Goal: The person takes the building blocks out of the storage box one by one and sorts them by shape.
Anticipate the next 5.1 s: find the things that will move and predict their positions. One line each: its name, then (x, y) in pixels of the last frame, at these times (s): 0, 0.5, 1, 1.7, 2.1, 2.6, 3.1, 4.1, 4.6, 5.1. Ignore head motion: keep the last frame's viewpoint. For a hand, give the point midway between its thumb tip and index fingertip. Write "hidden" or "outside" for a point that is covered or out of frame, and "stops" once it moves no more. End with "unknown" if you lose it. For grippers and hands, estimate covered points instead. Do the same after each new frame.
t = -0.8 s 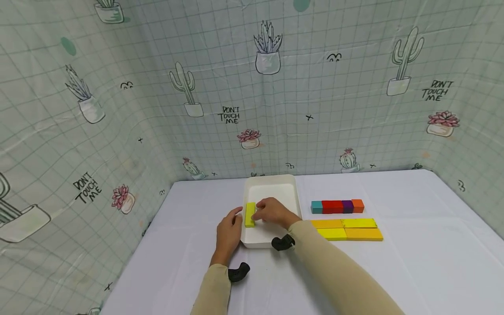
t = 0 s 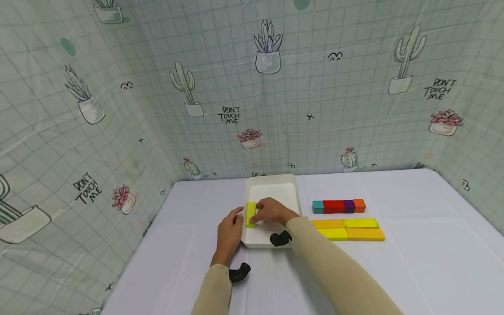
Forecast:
long yellow block: (251, 214) (253, 214) (254, 213) (259, 209) (259, 209) (259, 209) (260, 206) (264, 201) (267, 196) (274, 196)
right hand: (256, 213) (257, 213) (255, 213) (262, 212) (262, 213) (265, 211) (268, 207) (272, 197) (276, 193) (283, 193)

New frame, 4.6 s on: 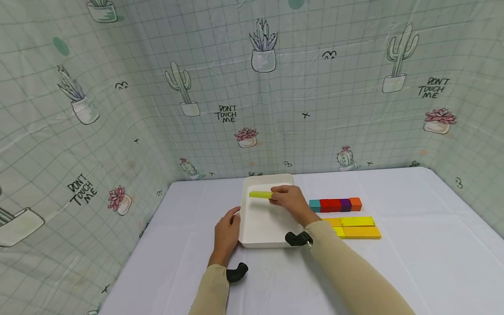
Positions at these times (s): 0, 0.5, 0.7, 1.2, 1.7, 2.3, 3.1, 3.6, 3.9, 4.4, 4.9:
long yellow block: (264, 195) (270, 195) (270, 196) (275, 201) (281, 210) (294, 212) (339, 214) (382, 213) (398, 217) (398, 220) (396, 223)
right hand: (273, 192) (280, 192) (280, 193) (284, 198) (290, 207) (301, 211) (349, 207) (393, 208) (408, 212) stops

